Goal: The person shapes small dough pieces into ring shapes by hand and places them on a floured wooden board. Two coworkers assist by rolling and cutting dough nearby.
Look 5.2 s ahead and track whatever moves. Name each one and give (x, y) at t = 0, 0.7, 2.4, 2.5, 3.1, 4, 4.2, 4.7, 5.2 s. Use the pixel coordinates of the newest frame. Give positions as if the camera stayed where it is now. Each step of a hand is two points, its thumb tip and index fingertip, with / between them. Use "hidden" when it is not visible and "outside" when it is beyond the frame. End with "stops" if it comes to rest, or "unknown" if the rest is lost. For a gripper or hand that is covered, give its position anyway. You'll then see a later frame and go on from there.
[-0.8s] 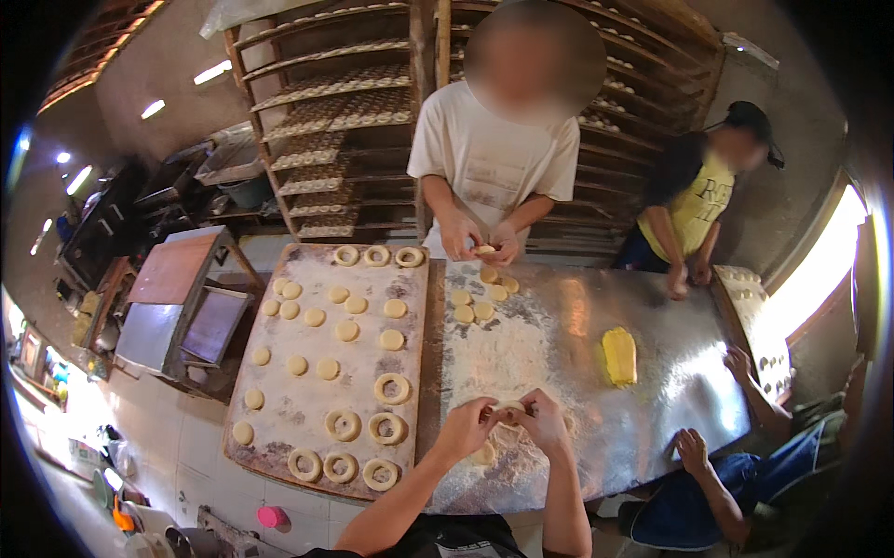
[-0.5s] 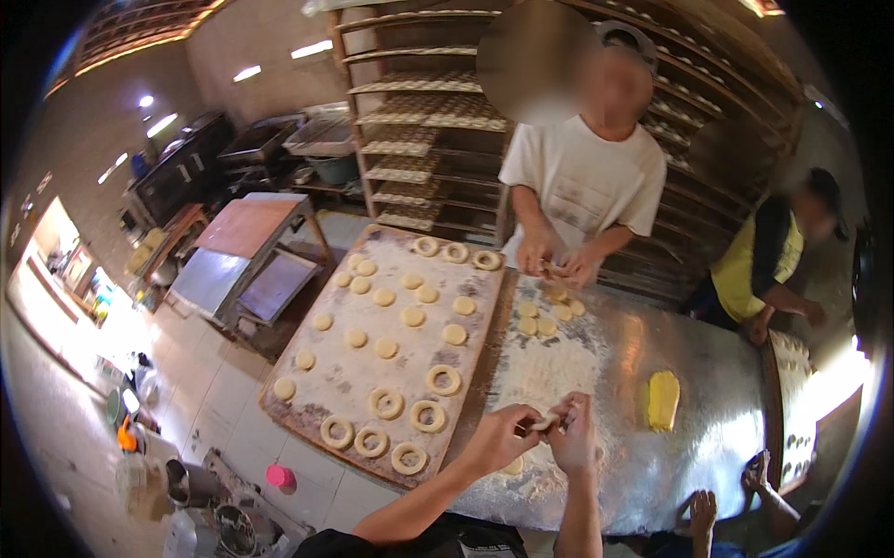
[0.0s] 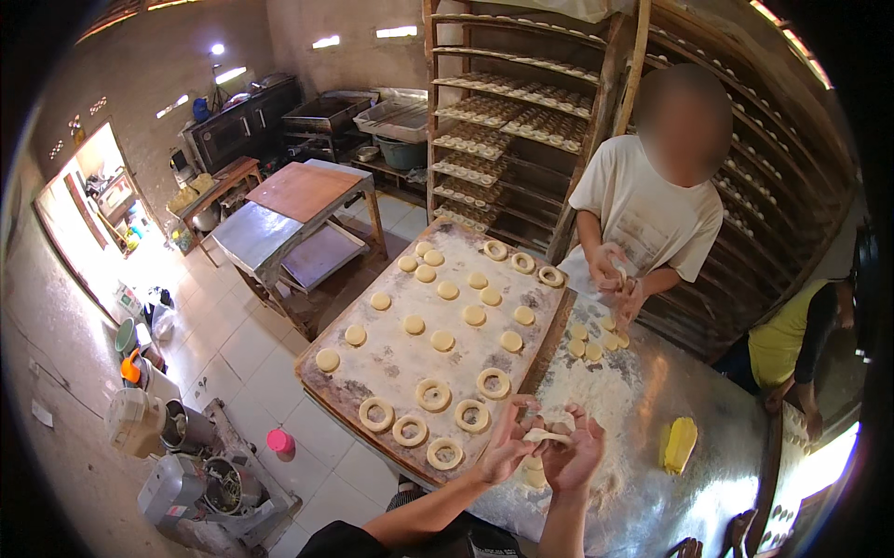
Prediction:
pale dough ring: (546, 437) (442, 395) (396, 384) stops
round pale dough piece: (441, 340) (441, 340) (441, 340) (441, 340) (447, 344) (581, 449) (583, 443) (556, 433) (528, 419)
round pale dough piece: (355, 335) (355, 335) (355, 335) (355, 335) (360, 336) (566, 416) stops
left hand: (535, 433)/(539, 410) (438, 383)/(438, 383) (406, 391)/(398, 352) (404, 390)/(395, 352) (365, 350)/(352, 335) (573, 434)/(574, 421) (584, 450)/(581, 436) (547, 431)/(557, 406) (515, 396)/(515, 391)
right hand: (578, 423)/(565, 409) (447, 382)/(460, 360) (411, 394)/(433, 353) (411, 394)/(433, 353) (448, 346)/(463, 341) (582, 450)/(591, 448) (582, 449)/(595, 440) (572, 442)/(566, 416) (556, 399)/(540, 371)

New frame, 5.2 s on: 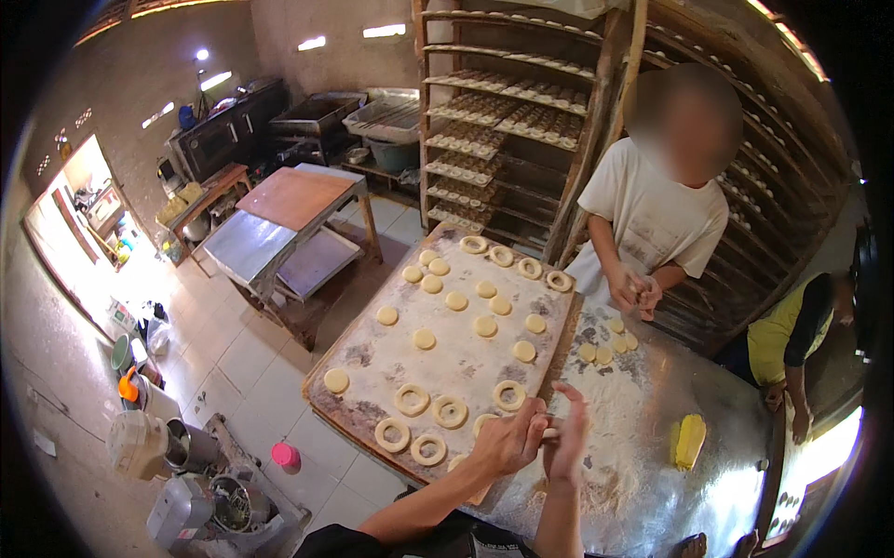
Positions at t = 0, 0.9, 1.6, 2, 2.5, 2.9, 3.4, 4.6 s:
round pale dough piece: (549, 432) (424, 378) (390, 379) (384, 374) (391, 383) stops
round pale dough piece: (335, 379) (335, 379) (335, 379) (335, 379) (362, 380) (386, 380) (552, 437) hidden
round pale dough piece: (423, 339) (423, 339) (423, 339) (423, 339) (422, 338) (470, 388) (611, 456) (534, 447)
left hand: (538, 413)/(535, 406) (394, 359)/(395, 359) (370, 339)/(351, 318) (383, 383)/(375, 347) (353, 373)/(339, 353) (395, 392)/(391, 382) (545, 440)/(553, 428) (514, 429)/(509, 406)
right hand: (579, 413)/(557, 383) (412, 355)/(416, 335) (398, 348)/(422, 323) (395, 378)/(400, 361) (423, 350)/(434, 337) (472, 396)/(481, 384) (607, 454)/(614, 453) (566, 430)/(533, 402)

